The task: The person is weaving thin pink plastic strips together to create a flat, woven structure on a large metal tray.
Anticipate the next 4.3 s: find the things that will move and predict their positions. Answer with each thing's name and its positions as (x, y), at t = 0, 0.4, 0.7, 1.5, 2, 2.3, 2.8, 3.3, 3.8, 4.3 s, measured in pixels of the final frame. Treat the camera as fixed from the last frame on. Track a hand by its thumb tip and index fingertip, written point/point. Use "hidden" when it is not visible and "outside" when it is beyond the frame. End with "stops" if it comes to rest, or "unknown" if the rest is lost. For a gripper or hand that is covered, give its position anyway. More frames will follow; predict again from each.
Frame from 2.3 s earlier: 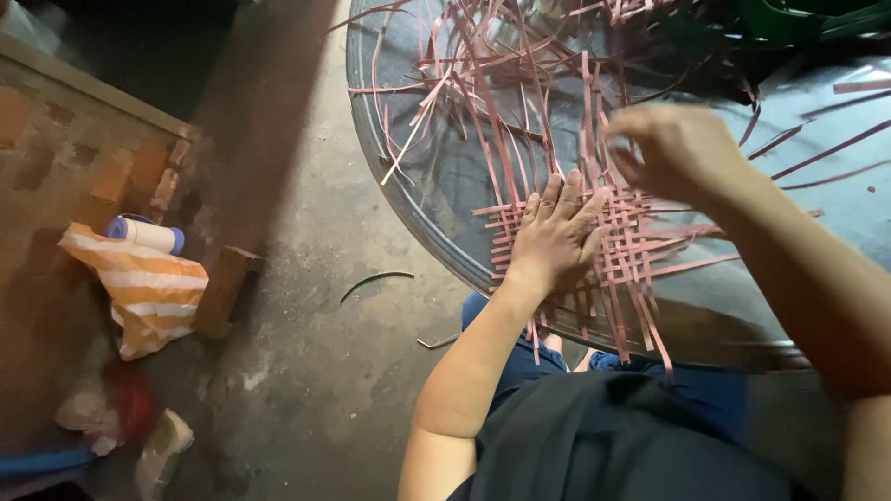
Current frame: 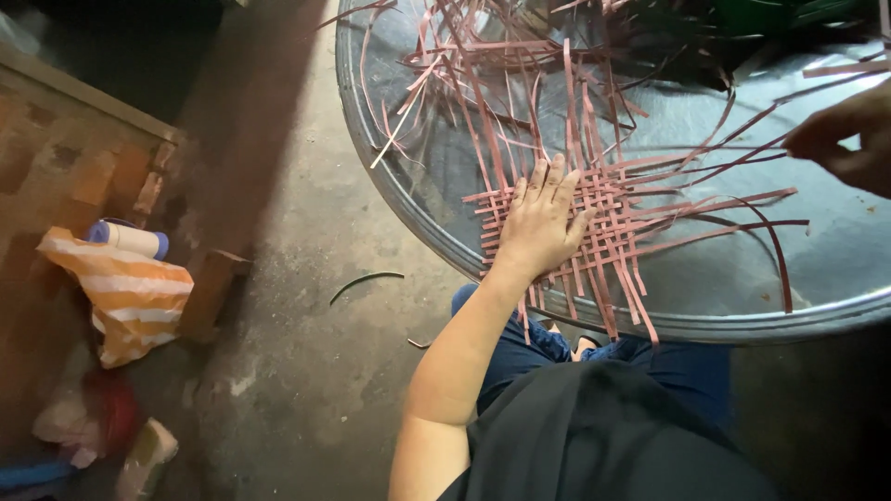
long thin pink plastic strip: (780, 143) (653, 178) (625, 171) (691, 126) (709, 136) (710, 136) (689, 141) (679, 139) (671, 134) (660, 136)
left hand: (592, 210)/(577, 170) (594, 210)/(580, 170) (589, 216)/(578, 174) (588, 216)/(580, 175) (599, 178)/(587, 162) (596, 184)/(588, 166) (580, 181)/(585, 154) (581, 183)/(580, 146) (580, 184)/(585, 154) (582, 184)/(585, 154)
right hand: (798, 154)/(781, 145) (619, 189)/(615, 170) (599, 178)/(591, 170) (664, 147)/(640, 134) (708, 132)/(693, 136) (724, 137)/(697, 136) (685, 149)/(663, 143) (675, 150)/(654, 144) (657, 144)/(650, 137) (670, 144)/(638, 141)

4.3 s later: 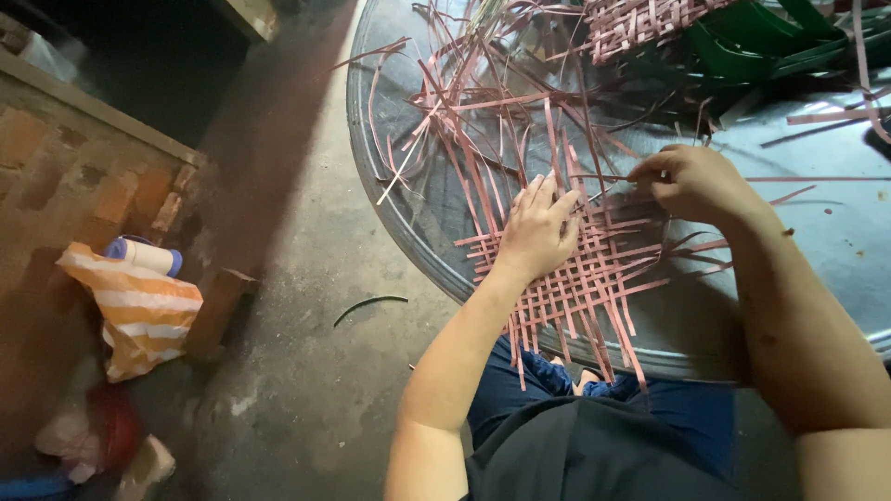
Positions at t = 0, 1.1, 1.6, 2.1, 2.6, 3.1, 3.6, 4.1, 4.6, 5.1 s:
long thin pink plastic strip: (651, 178) (616, 187) (626, 192) (631, 193) (629, 196) (624, 192) (628, 193) stops
left hand: (575, 221)/(579, 192) (568, 202)/(570, 192) (566, 182)/(571, 173) (570, 187)/(576, 177) (569, 189)/(577, 181) (567, 188)/(576, 176) (580, 190)/(581, 185) (578, 192)/(575, 205) stops
right hand: (661, 186)/(631, 181) (596, 189)/(594, 184) (607, 192)/(606, 189) (619, 191)/(613, 182) (614, 191)/(614, 184) (611, 193)/(600, 189) (616, 191)/(607, 186) (630, 188)/(606, 177) (600, 154)/(603, 144) (631, 115)/(631, 116)

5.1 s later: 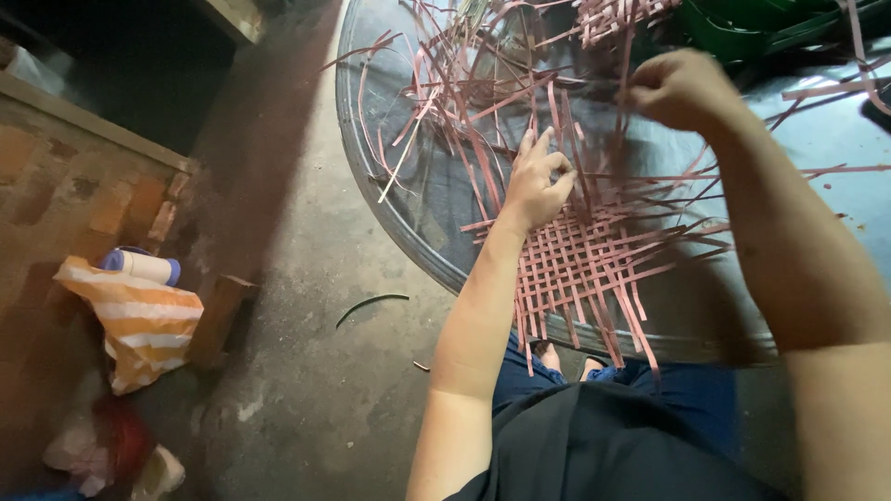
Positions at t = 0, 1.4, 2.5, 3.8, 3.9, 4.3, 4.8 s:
left hand: (572, 176)/(569, 186) (564, 185)/(565, 187) (575, 174)/(556, 158) (574, 146)/(575, 142) (567, 160)/(568, 153) (560, 187)/(555, 146) (566, 199)/(570, 179)
right hand: (623, 97)/(623, 98) (581, 181)/(567, 177) (584, 189)/(587, 188) (594, 191)/(587, 182) (600, 191)/(589, 183) (601, 188)/(589, 183) (594, 186)/(589, 183)

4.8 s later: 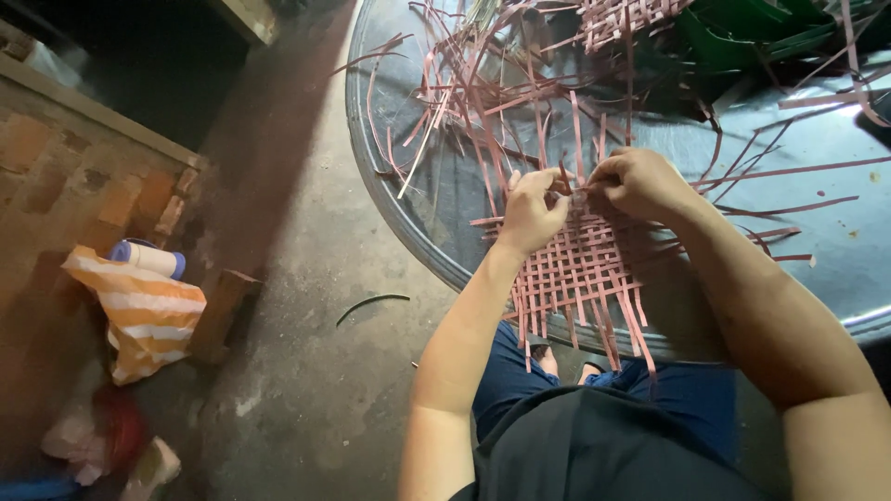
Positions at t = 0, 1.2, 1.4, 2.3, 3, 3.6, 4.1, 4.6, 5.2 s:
left hand: (568, 201)/(572, 181) (561, 198)/(558, 168) (558, 200)/(556, 173) (545, 196)/(559, 193) (555, 196)/(553, 203) (558, 200)/(551, 211) (551, 204)/(551, 212) (552, 208)/(553, 209) (535, 183)/(538, 177)
right hand: (596, 189)/(591, 185) (612, 175)/(611, 167) (622, 182)/(629, 182) (676, 180)/(648, 186) (671, 175)/(650, 176) (644, 177)/(640, 172) (691, 178)/(658, 177) (637, 154)/(636, 141) (570, 198)/(563, 195)

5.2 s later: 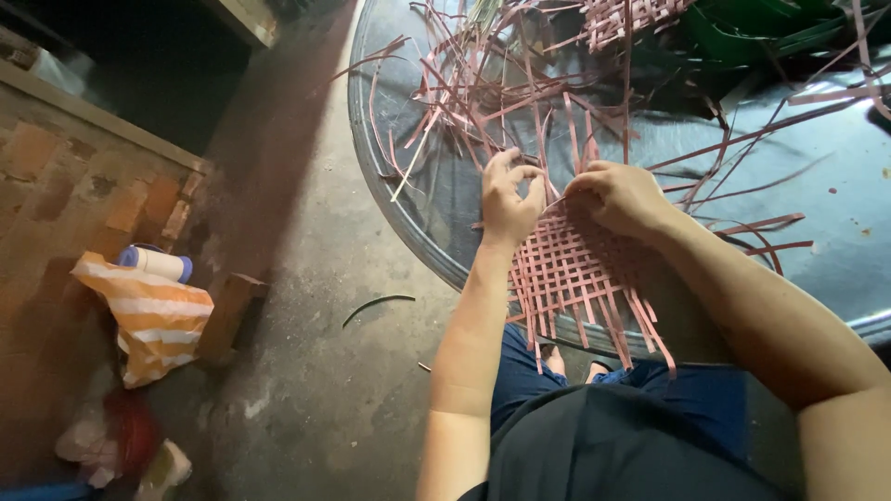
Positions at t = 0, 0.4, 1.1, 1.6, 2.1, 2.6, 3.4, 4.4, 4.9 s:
left hand: (538, 182)/(541, 176) (552, 159)/(538, 154) (542, 207)/(550, 198) (539, 212)/(547, 200) (537, 216)/(542, 203) (542, 216)/(545, 201) (544, 207)/(538, 206) (525, 214)/(522, 216) (523, 211)/(523, 216)
right hand: (573, 196)/(566, 194) (578, 198)/(567, 194) (577, 196)/(568, 194) (571, 195)/(570, 192) (569, 195)/(570, 192) (572, 195)/(569, 193) (572, 200)/(570, 192) (596, 228)/(601, 198) (558, 209)/(543, 201)

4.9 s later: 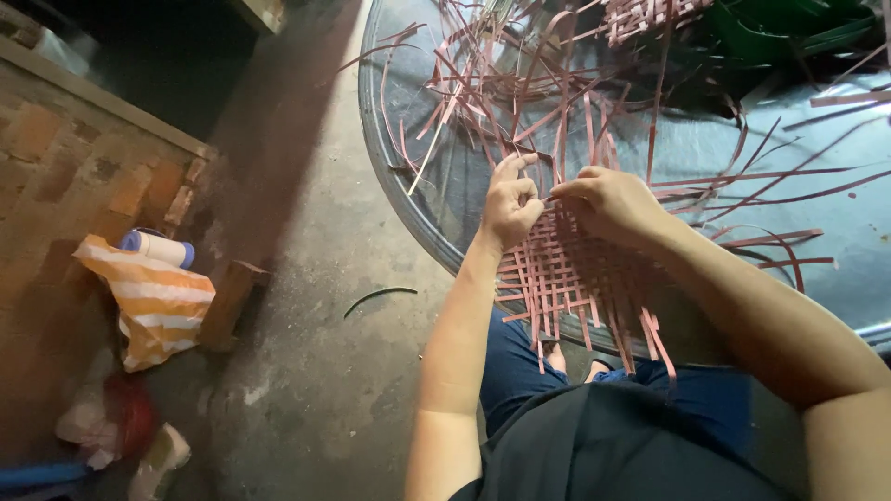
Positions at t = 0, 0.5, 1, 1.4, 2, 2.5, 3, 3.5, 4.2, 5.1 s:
left hand: (533, 205)/(533, 209) (533, 163)/(531, 164) (553, 168)/(532, 152) (542, 170)/(536, 154) (548, 165)/(545, 158) (538, 196)/(547, 181) (536, 207)/(536, 200) (534, 205)/(538, 188) (529, 200)/(524, 203) (547, 221)/(541, 195)
right hand: (570, 204)/(555, 195) (560, 195)/(556, 190) (563, 199)/(560, 192) (569, 202)/(564, 192) (570, 198)/(563, 189) (570, 197)/(560, 190) (566, 195)/(561, 190) (564, 192)/(560, 189) (553, 243)/(559, 184) (560, 238)/(562, 180)

